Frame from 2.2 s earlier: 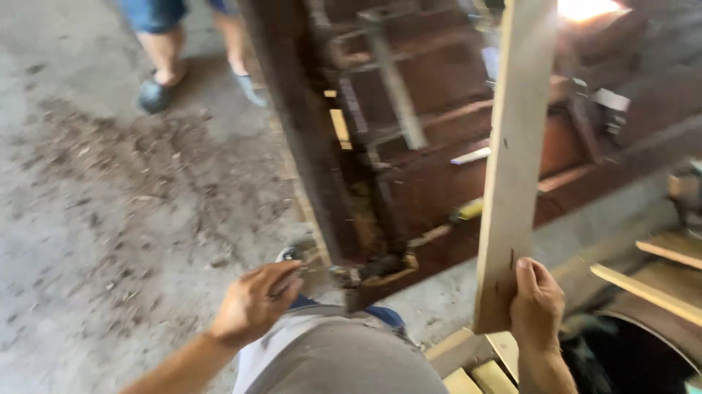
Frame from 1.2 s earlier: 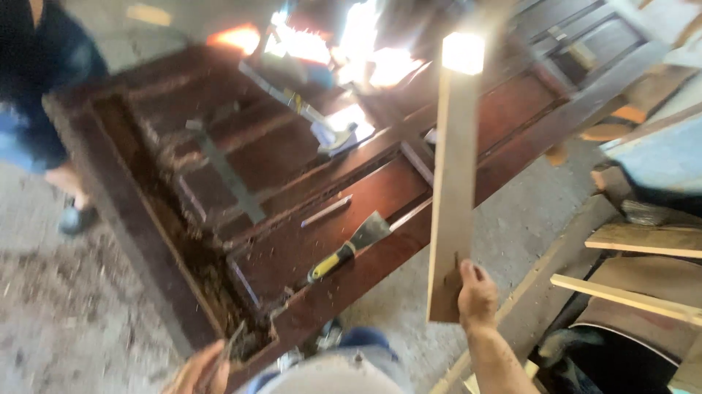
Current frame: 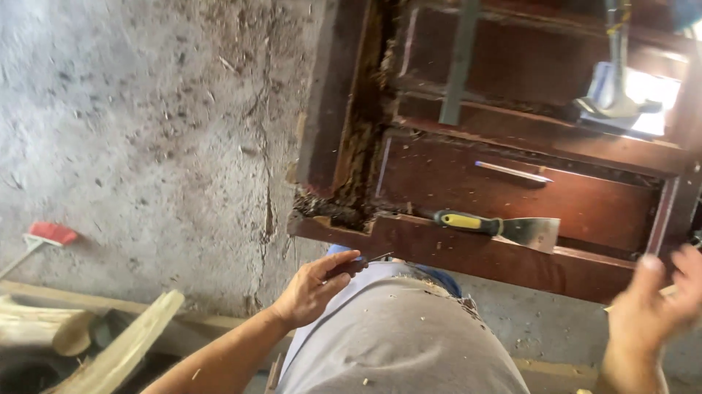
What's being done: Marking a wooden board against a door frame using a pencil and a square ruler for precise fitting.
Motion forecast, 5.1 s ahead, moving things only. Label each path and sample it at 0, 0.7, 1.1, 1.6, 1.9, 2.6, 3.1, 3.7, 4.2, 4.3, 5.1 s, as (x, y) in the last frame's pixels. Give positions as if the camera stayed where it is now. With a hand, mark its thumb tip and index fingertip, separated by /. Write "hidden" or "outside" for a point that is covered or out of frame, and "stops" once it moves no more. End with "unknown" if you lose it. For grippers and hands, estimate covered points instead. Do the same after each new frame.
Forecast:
metal try square: (462, 53) (462, 53) (462, 53) (462, 53) (462, 53) (507, 30) (379, 219) (344, 301) (374, 221) (383, 212) (388, 187)
small marking knife: (353, 265) (252, 270) (270, 278) (300, 293) (300, 296) (298, 309) (239, 273) (296, 308) (334, 309) (354, 297) (359, 280)
left hand: (347, 277)/(357, 254) (265, 270)/(275, 272) (284, 272)/(294, 271) (312, 285)/(318, 283) (314, 287)/(321, 283) (312, 301)/(315, 296) (254, 285)/(249, 267) (310, 321)/(306, 297) (354, 308)/(353, 310) (372, 300)/(367, 307) (371, 280)/(373, 280)
right hand: (652, 259)/(679, 254) (482, 97)/(514, 79) (510, 74)/(527, 52) (513, 52)/(510, 44) (494, 40)/(510, 32) (497, 53)/(520, 14) (423, 235)/(390, 227) (387, 320)/(360, 309) (401, 293)/(392, 269) (393, 305)/(377, 277) (390, 273)/(366, 252)

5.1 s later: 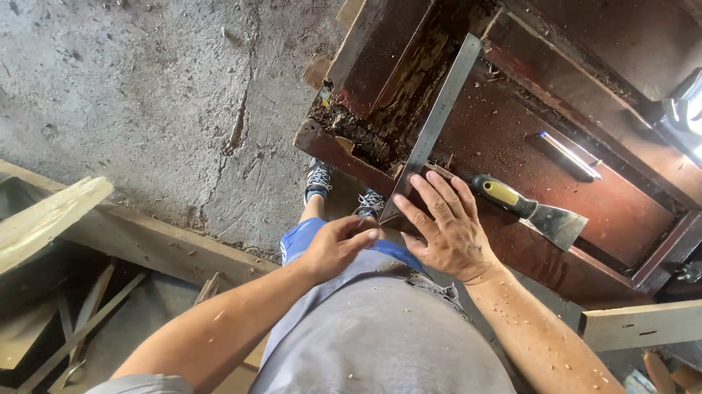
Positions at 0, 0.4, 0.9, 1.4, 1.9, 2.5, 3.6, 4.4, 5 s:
metal try square: (432, 129) (429, 118) (423, 127) (454, 125) (446, 119) stops
small marking knife: (362, 227) (365, 216) (359, 217) (364, 203) (363, 207) (362, 207) (365, 206) (344, 247) (369, 213)
left hand: (378, 231)/(377, 231) (382, 216)/(385, 214) (376, 223)/(376, 227) (382, 208)/(381, 214) (382, 206)/(383, 214) (381, 206)/(388, 204) (380, 205)/(385, 204) (357, 252)/(363, 231) (373, 222)/(383, 198)
right hand: (405, 228)/(394, 197) (408, 222)/(391, 200) (399, 229)/(386, 213) (392, 219)/(392, 188) (396, 223)/(393, 190) unknown

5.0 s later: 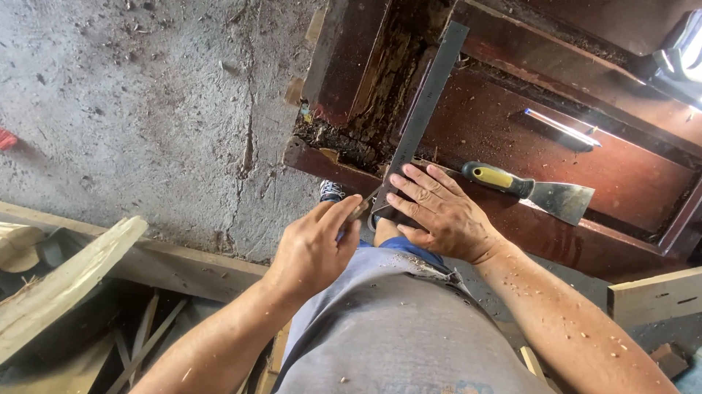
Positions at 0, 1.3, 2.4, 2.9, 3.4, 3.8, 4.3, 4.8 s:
small marking knife: (353, 217) (370, 219) (373, 213) (375, 212) (373, 213) (372, 210) (367, 212) (364, 218)
left hand: (358, 225)/(365, 200) (378, 211)/(379, 192) (381, 207)/(381, 187) (380, 208)/(380, 189) (379, 213)/(379, 193) (385, 204)/(388, 185) (381, 204)/(382, 189) (376, 214)/(379, 195)

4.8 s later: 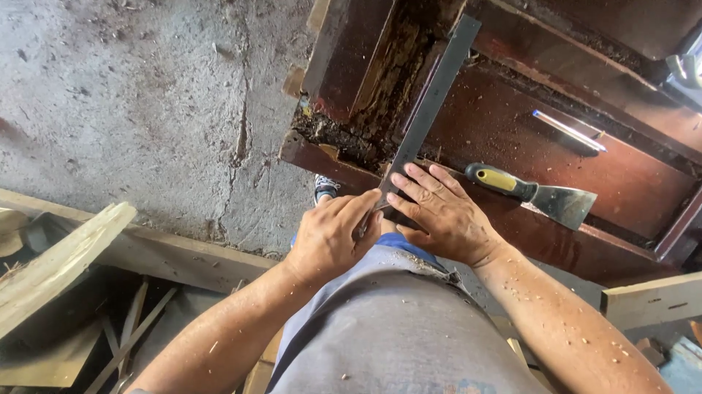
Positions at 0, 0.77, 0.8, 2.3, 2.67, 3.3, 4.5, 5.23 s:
metal try square: (429, 108) (430, 108) (430, 108) (427, 110) (426, 114) (422, 113) (399, 188) (391, 209)
small marking knife: (365, 221) (371, 216) (371, 216) (369, 224) (347, 244) (298, 242) (210, 198) (298, 228)
left hand: (377, 217)/(381, 198) (381, 208)/(387, 185) (381, 208)/(387, 184) (380, 218)/(384, 200) (365, 237)/(368, 215) (313, 246)/(319, 220) (237, 199)/(264, 202) (293, 194)/(299, 202)
right hand: (396, 221)/(385, 196) (397, 219)/(384, 195) (397, 219)/(384, 195) (394, 222)/(384, 196) (394, 224)/(384, 195) (393, 218)/(376, 202) (499, 261)/(491, 253) (473, 241)/(454, 238)

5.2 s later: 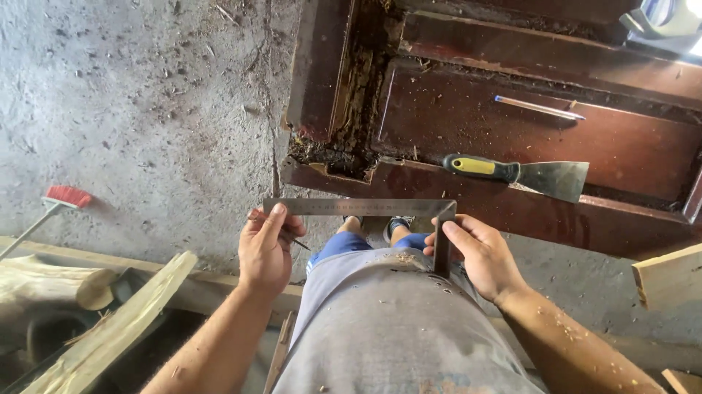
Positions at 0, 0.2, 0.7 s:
metal try square: (362, 207) (362, 201) (295, 175)
small marking knife: (287, 235) (285, 228) (212, 182)
left hand: (280, 207)/(285, 213) (280, 200)/(286, 209) (215, 155)/(238, 167)
right hand: (439, 223)/(427, 225) (431, 223)/(420, 226) (367, 219)/(356, 210)

